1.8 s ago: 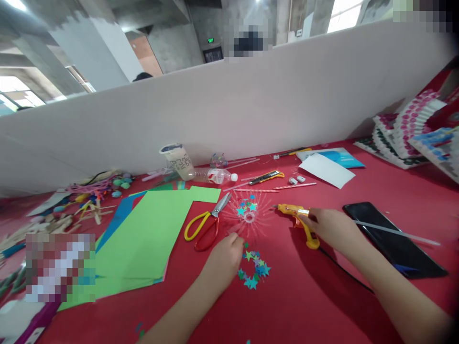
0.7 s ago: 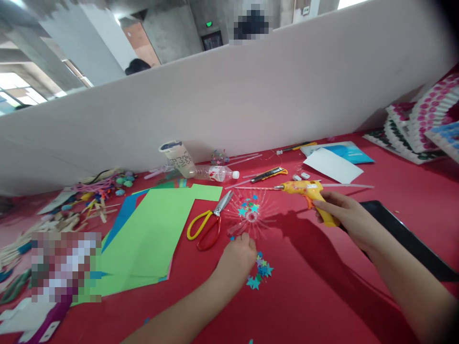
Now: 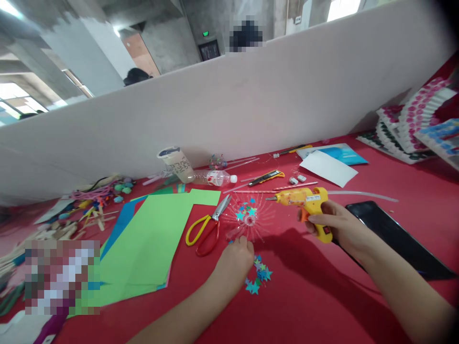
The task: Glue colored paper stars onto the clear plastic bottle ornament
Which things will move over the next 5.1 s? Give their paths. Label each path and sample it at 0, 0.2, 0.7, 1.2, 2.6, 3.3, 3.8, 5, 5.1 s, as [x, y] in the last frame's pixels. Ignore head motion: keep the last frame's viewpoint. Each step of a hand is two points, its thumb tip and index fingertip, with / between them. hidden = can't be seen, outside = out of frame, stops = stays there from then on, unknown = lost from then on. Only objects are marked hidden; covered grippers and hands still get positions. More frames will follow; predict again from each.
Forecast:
yellow hot glue gun: [306, 199] [306, 201] [312, 213] [310, 230] [310, 228] [305, 239] stops
dark green paper star: hidden hidden [256, 221] [285, 245] [281, 244] [252, 214] stops
left hand: [238, 254]/[247, 255] [240, 254]/[246, 258] [255, 223]/[252, 222] [278, 250]/[282, 252] [283, 247]/[283, 250] [251, 220]/[253, 222] stops
right hand: [307, 217]/[307, 215] [306, 219]/[306, 218] [302, 234]/[297, 232] [289, 245]/[291, 244] [289, 238]/[288, 229] [287, 245]/[294, 253] [288, 245]/[290, 251] stops

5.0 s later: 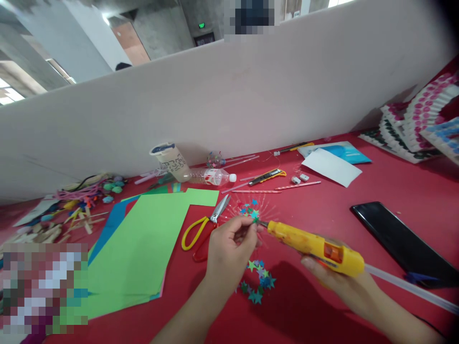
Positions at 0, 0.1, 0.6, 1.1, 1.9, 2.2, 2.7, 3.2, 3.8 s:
yellow hot glue gun: [318, 248] [318, 248] [318, 248] [318, 248] [327, 226] [323, 203] [304, 216] [302, 211] [302, 211]
dark green paper star: [256, 220] [256, 220] [256, 219] [256, 219] [254, 217] [255, 220] [254, 229] [258, 236] hidden
left hand: [255, 226]/[258, 229] [256, 227]/[259, 230] [255, 227]/[258, 230] [254, 227]/[259, 231] [248, 227]/[253, 222] [253, 221]/[255, 228] [253, 228]/[258, 237] [260, 236]/[263, 247] [247, 236]/[256, 238]
right hand: [298, 254]/[299, 260] [297, 254]/[300, 261] [298, 253]/[298, 261] [297, 253]/[296, 259] [307, 235]/[308, 246] [311, 213]/[305, 210] [304, 221]/[318, 236] [270, 243]/[265, 245] [273, 231]/[268, 237]

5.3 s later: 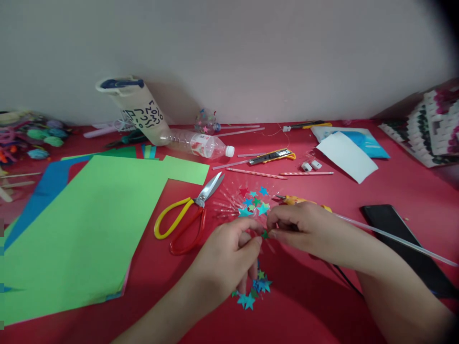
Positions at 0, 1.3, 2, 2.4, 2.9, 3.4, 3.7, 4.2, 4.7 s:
clear plastic bottle ornament with stars: [252, 211] [254, 210] [253, 209] [255, 209] [259, 207] [261, 206] stops
dark green paper star: [265, 234] [262, 229] [260, 227] [260, 225] [261, 226] [267, 217] [267, 218] [271, 214] [281, 210]
left hand: [261, 239]/[266, 231] [259, 232]/[262, 234] [259, 227]/[259, 236] [260, 225]/[261, 227] [258, 228]/[262, 225] [255, 225]/[255, 222] [243, 213]/[236, 232] [238, 212]/[236, 215] [237, 213]/[235, 219]
right hand: [275, 230]/[275, 237] [271, 226]/[264, 228] [272, 226]/[262, 231] [275, 230]/[267, 223] [273, 224]/[270, 226] [283, 213]/[277, 213] [302, 203]/[303, 206] [293, 201]/[290, 204] [297, 196]/[295, 199]

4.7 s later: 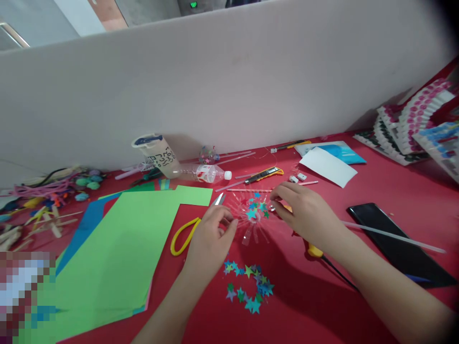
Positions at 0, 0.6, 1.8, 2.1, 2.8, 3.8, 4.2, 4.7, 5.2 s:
left hand: [234, 221]/[233, 226] [234, 217]/[232, 205] [238, 226]/[237, 222] [236, 227]/[236, 229] [243, 231]/[245, 234] [264, 250]/[262, 226] [263, 249]/[262, 227] [265, 248]/[267, 227] [266, 241]/[265, 228]
right hand: [276, 202]/[276, 205] [277, 211]/[280, 209] [261, 224]/[260, 225] [269, 215]/[266, 214] [267, 226]/[261, 221] [268, 223]/[263, 224] [266, 223]/[262, 218] [269, 226]/[262, 224] [267, 231]/[259, 221]

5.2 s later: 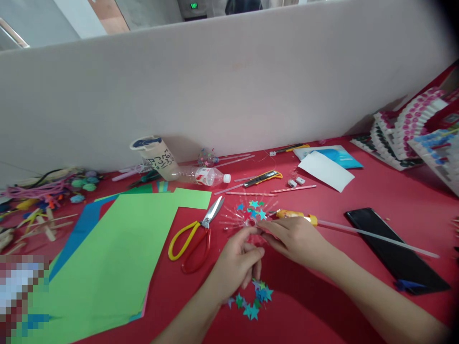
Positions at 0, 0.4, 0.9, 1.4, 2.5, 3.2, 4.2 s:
left hand: [265, 247]/[265, 233] [264, 245]/[262, 231] [263, 246]/[262, 230] [262, 248]/[261, 232] [261, 246]/[258, 227] [261, 249]/[261, 231] [233, 252]/[226, 268]
right hand: [267, 236]/[259, 226] [267, 233]/[257, 225] [266, 235]/[259, 222] [268, 232]/[266, 228] [270, 234]/[261, 228] [266, 234]/[259, 232] [287, 253]/[292, 261]

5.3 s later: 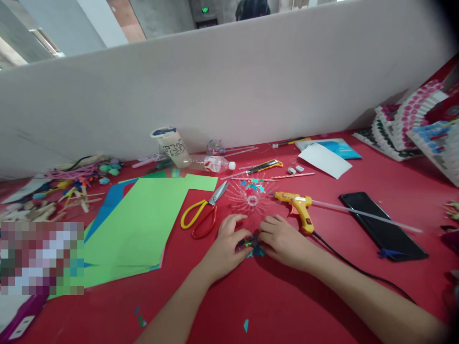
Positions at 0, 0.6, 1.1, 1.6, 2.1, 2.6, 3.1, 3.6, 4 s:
yellow hot glue gun: [296, 203] [296, 203] [296, 203] [291, 201] [297, 196] [298, 195] [301, 198] [285, 228] [284, 227]
light green paper star: [247, 243] [257, 233] [260, 235] [251, 233] [259, 224] [257, 225] [248, 221] [238, 214] [238, 214]
left hand: [251, 248]/[252, 242] [257, 238]/[258, 239] [259, 233]/[259, 244] [252, 236]/[250, 241] [259, 225]/[256, 232] [258, 228]/[255, 234] [248, 224]/[247, 228] [238, 218]/[239, 221] [239, 219]/[239, 221]
right hand: [260, 245]/[261, 245] [260, 231]/[262, 236] [263, 237]/[261, 240] [290, 201]/[294, 208] [307, 198]/[310, 202] [299, 199]/[308, 205] [297, 216]/[289, 216] [277, 236]/[274, 239] [275, 234]/[272, 238]

